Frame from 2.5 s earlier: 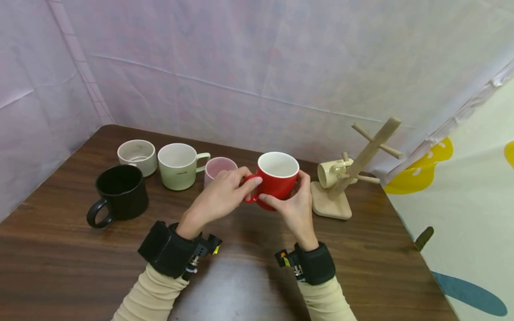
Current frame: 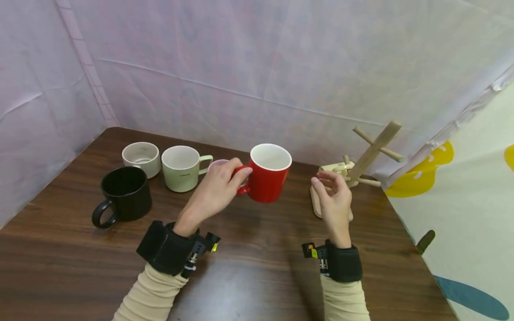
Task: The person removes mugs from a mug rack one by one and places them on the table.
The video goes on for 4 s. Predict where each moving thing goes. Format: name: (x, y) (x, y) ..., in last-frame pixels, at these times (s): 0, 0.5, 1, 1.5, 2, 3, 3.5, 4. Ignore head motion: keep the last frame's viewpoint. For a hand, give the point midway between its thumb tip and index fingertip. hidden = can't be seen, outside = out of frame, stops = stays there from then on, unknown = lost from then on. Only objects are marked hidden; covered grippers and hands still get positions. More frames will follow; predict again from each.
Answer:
red mug with white interior: (268, 173) (267, 174) (265, 173) (265, 175) (266, 181) (210, 190) (192, 197) (181, 199)
left hand: (246, 177) (243, 177) (241, 176) (241, 175) (243, 181) (185, 198) (168, 205) (158, 208)
right hand: (315, 176) (332, 181) (334, 192) (326, 204) stops

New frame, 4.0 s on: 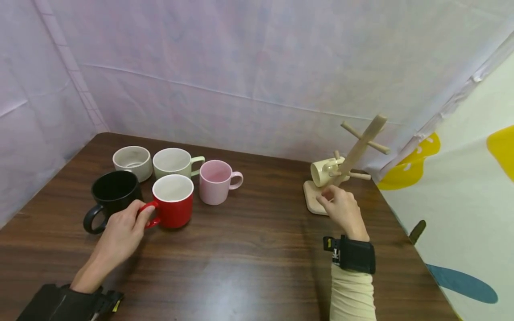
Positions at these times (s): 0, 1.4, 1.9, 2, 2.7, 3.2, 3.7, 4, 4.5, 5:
left hand: (151, 210) (150, 215) (149, 216) (149, 216) (150, 216) (151, 216) (148, 198) (170, 190) (221, 199) (249, 212)

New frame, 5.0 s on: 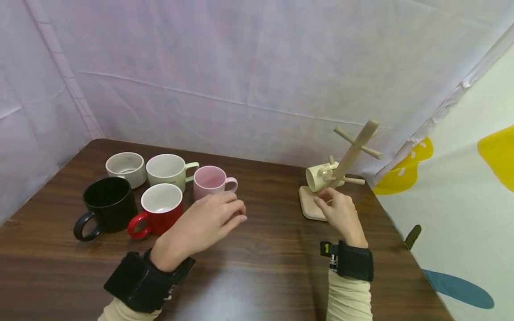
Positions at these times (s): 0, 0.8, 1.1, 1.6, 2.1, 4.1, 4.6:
left hand: (242, 217) (245, 226) (250, 231) (260, 242) (273, 263) (286, 282) (290, 286)
right hand: (314, 198) (315, 198) (314, 198) (338, 191) (348, 186) (330, 175) (335, 171)

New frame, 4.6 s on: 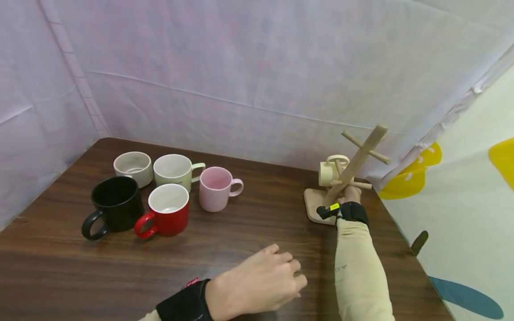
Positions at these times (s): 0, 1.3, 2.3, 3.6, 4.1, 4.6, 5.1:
pale yellow mug: (334, 174) (364, 189) (369, 203) (376, 210) (375, 205) (372, 200) (366, 199)
left hand: (296, 290) (294, 293) (294, 298) (290, 286) (287, 271) (281, 263) (276, 253)
right hand: (341, 174) (370, 186) (370, 197) (380, 203) (380, 197) (375, 193) (369, 191)

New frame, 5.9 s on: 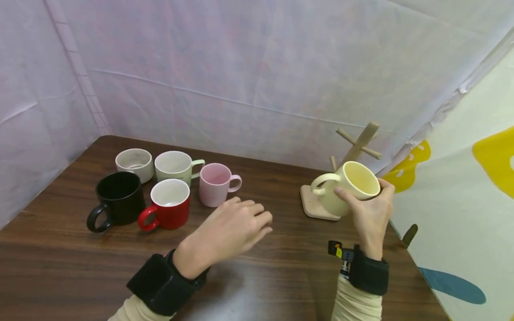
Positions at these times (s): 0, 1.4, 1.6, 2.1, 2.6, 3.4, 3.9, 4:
pale yellow mug: (349, 188) (311, 190) (301, 191) (288, 193) (282, 194) (272, 196) stops
left hand: (266, 227) (245, 202) (244, 202) (243, 203) (244, 205) stops
right hand: (352, 184) (312, 185) (303, 187) (288, 189) (282, 190) (271, 193) stops

